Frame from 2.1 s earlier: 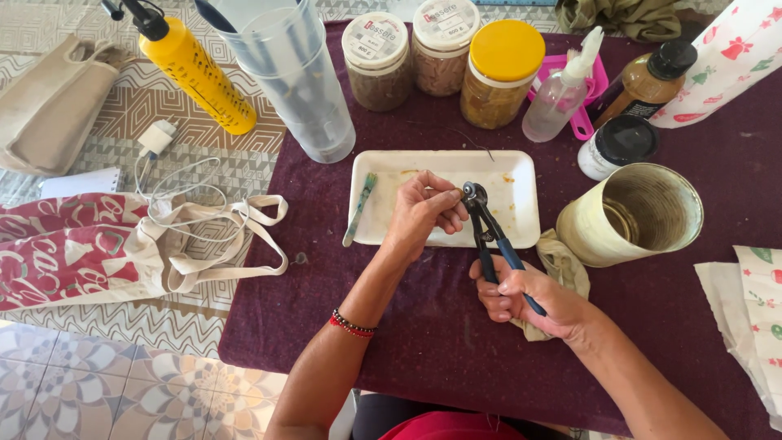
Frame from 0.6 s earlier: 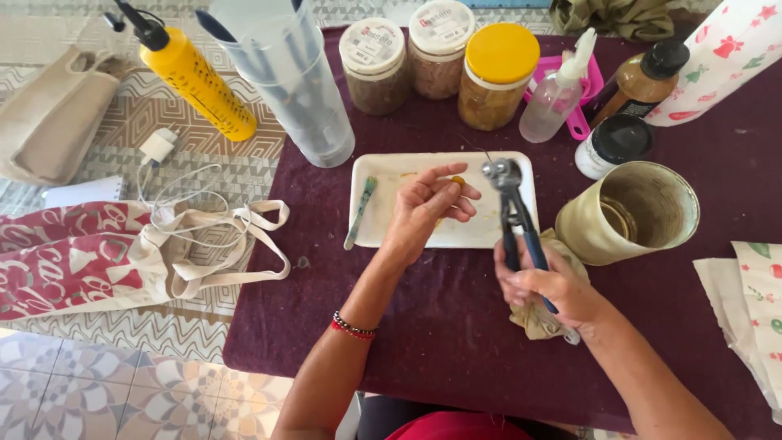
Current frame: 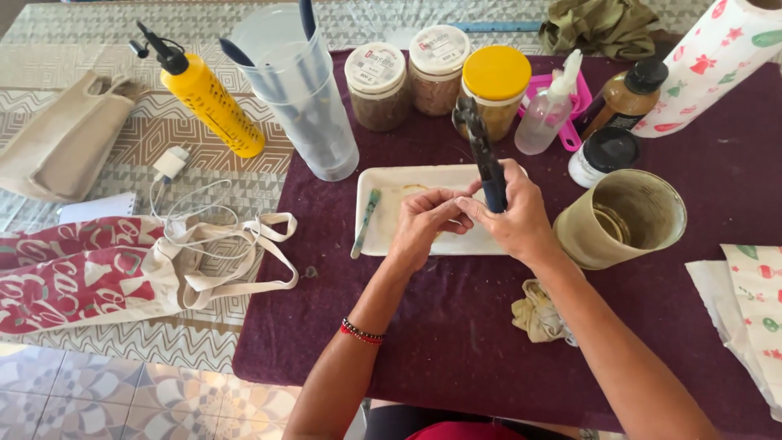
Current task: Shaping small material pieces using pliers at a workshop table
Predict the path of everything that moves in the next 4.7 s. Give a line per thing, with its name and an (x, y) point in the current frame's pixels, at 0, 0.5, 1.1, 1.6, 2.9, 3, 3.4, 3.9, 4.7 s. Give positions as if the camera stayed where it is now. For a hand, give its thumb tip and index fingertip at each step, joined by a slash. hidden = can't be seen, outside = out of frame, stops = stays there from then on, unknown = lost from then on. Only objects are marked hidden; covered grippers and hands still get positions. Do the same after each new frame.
blue-handled wheeled nippers: (484, 156) (510, 156) (540, 156) (526, 209) (493, 234) stops
left hand: (463, 201)/(468, 198) (469, 203)/(474, 203) (440, 179)/(464, 180) (453, 196)/(447, 174) (456, 198)/(448, 191) stops
right hand: (460, 201)/(479, 182) (484, 191)/(498, 181) (502, 205)/(511, 191) (518, 254)/(499, 239) (504, 282)/(473, 268) (503, 282)/(472, 267) (503, 283)/(474, 269) (502, 284)/(475, 269) (501, 292)/(476, 275)

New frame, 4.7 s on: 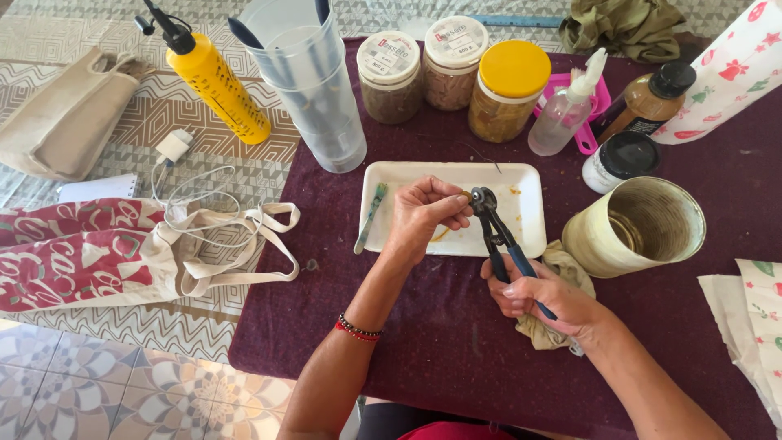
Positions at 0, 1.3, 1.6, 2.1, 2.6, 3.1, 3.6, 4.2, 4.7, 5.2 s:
left hand: (466, 200)/(461, 193) (466, 201)/(463, 195) (465, 201)/(462, 194) (464, 203)/(463, 195) (462, 202)/(462, 195) (460, 201)/(462, 194) (462, 200)/(463, 192) (461, 200)/(460, 195) (464, 194)/(468, 177) (465, 199)/(456, 187)
right hand: (505, 295)/(480, 276) (502, 290)/(475, 273) (502, 292)/(480, 276) (504, 291)/(477, 274) (507, 291)/(479, 273) (504, 292)/(479, 277) (510, 290)/(479, 274) (504, 291)/(479, 276) (512, 277)/(485, 269) (512, 282)/(483, 271)

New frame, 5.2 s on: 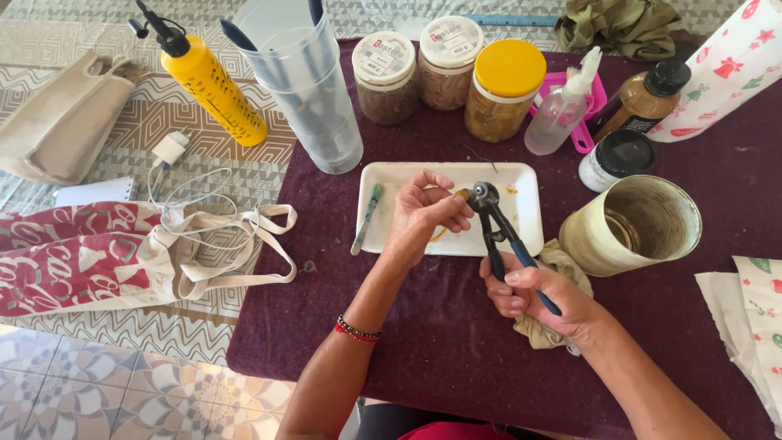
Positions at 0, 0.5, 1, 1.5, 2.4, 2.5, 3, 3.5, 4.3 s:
left hand: (462, 199)/(453, 187) (465, 201)/(458, 195) (465, 201)/(457, 195) (458, 198)/(465, 174) (459, 188)/(461, 170) (463, 195)/(452, 163) (463, 195)/(460, 180) (465, 200)/(462, 188) (462, 202)/(460, 195)
right hand: (509, 281)/(481, 270) (506, 287)/(477, 273) (500, 287)/(483, 277) (512, 280)/(486, 267) (513, 279)/(484, 266) (513, 280)/(484, 267) (512, 281)/(483, 267) (511, 288)/(480, 272) (503, 296)/(478, 276)

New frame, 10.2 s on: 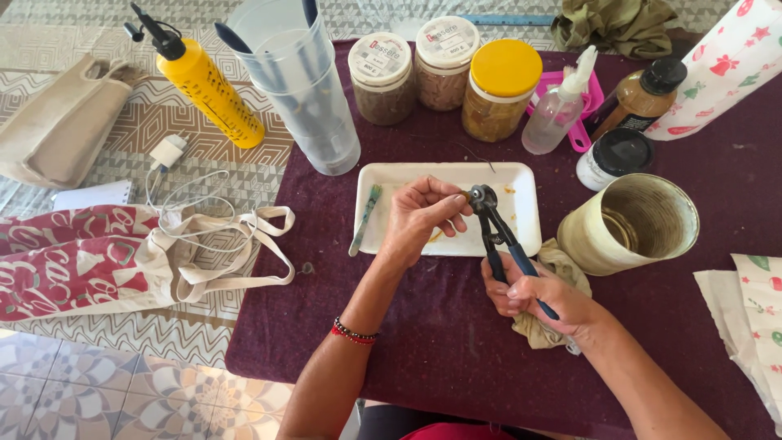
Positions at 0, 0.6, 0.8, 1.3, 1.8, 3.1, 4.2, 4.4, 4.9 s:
small amber piece: (467, 197) (466, 198) (467, 198) (465, 198) (465, 198) (465, 199) (457, 175) stops
left hand: (463, 200)/(460, 191) (461, 200)/(457, 196) (461, 201)/(458, 196) (460, 200)/(458, 196) (459, 201)/(457, 196) (461, 201)/(460, 196) (446, 194)/(458, 164) (446, 194)/(455, 163) (452, 190)/(453, 166)
right hand: (506, 295)/(482, 273) (506, 298)/(484, 276) (504, 297)/(486, 278) (507, 295)/(483, 276) (503, 294)/(487, 280) (508, 293)/(480, 277) (511, 280)/(484, 266) stops

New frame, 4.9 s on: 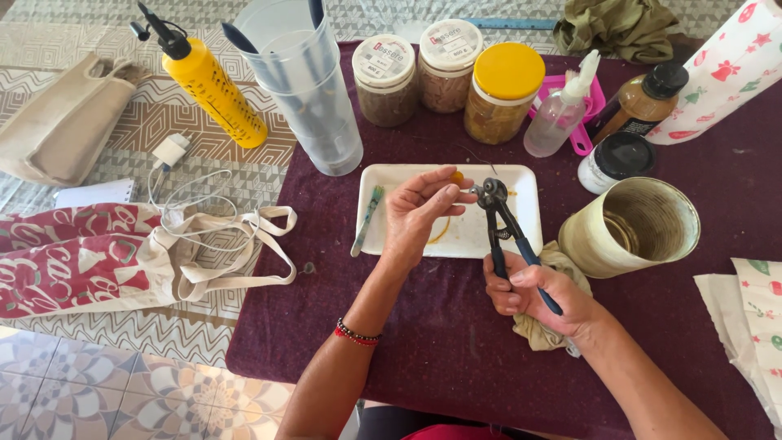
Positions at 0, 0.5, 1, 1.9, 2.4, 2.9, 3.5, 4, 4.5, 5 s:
small amber piece: (457, 177) (454, 184) (453, 183) (470, 193) stops
left hand: (455, 190)/(456, 167) (454, 188)/(457, 173) (454, 188)/(447, 175) (466, 196)/(463, 188) (465, 201)/(462, 193) stops
right hand: (512, 281)/(485, 267) (512, 282)/(485, 268) (511, 284)/(484, 270) (512, 287)/(485, 270) (506, 293)/(480, 274) stops

